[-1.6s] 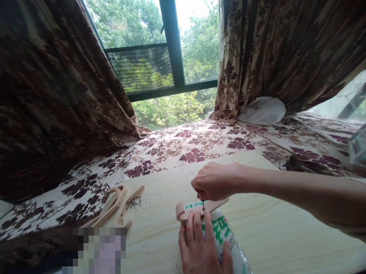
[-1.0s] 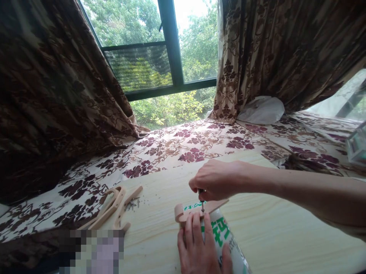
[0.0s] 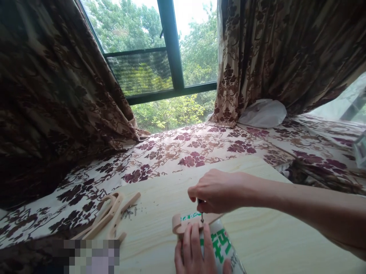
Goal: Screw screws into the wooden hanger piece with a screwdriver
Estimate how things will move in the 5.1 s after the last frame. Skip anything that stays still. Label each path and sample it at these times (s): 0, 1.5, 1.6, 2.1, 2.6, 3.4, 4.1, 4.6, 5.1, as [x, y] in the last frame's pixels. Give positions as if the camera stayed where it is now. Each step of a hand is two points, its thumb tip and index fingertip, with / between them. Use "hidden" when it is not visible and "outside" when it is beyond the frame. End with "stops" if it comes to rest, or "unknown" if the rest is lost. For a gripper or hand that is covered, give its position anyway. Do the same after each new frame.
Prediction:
left hand: [218, 250]/[206, 226] [217, 251]/[206, 224] [220, 251]/[207, 225] [215, 253]/[206, 224] [214, 255]/[207, 224] [216, 256]/[207, 226] [214, 256]/[207, 225] [217, 258]/[207, 228] [223, 258]/[212, 232]
right hand: [202, 207]/[198, 205] [200, 203]/[205, 204] [200, 202]/[205, 201] [203, 202]/[205, 200] [205, 203]/[206, 208] [193, 205]/[199, 200] [191, 214]/[200, 209] [195, 207]/[201, 204] [193, 204]/[199, 202]

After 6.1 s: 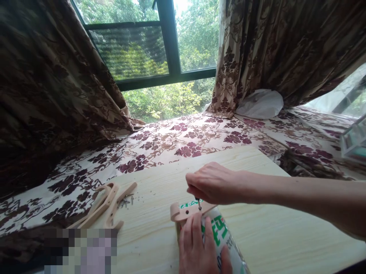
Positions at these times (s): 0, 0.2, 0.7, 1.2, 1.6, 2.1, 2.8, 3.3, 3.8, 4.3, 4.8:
right hand: [190, 189]/[196, 188] [197, 196]/[200, 194] [198, 194]/[201, 191] [193, 192]/[200, 188] [194, 195]/[200, 194] [202, 195]/[200, 198] [191, 188]/[198, 187] [190, 194]/[199, 192] [195, 195]/[200, 195] [195, 198]/[201, 198] [198, 196]/[203, 198]

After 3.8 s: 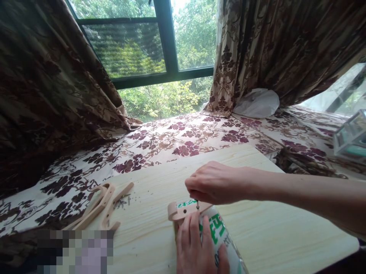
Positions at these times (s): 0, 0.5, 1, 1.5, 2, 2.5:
right hand: [192, 194]/[197, 195] [192, 198]/[198, 197] [195, 195]/[200, 197] [197, 194]/[202, 199] [200, 196]/[204, 201] [201, 196]/[203, 198]

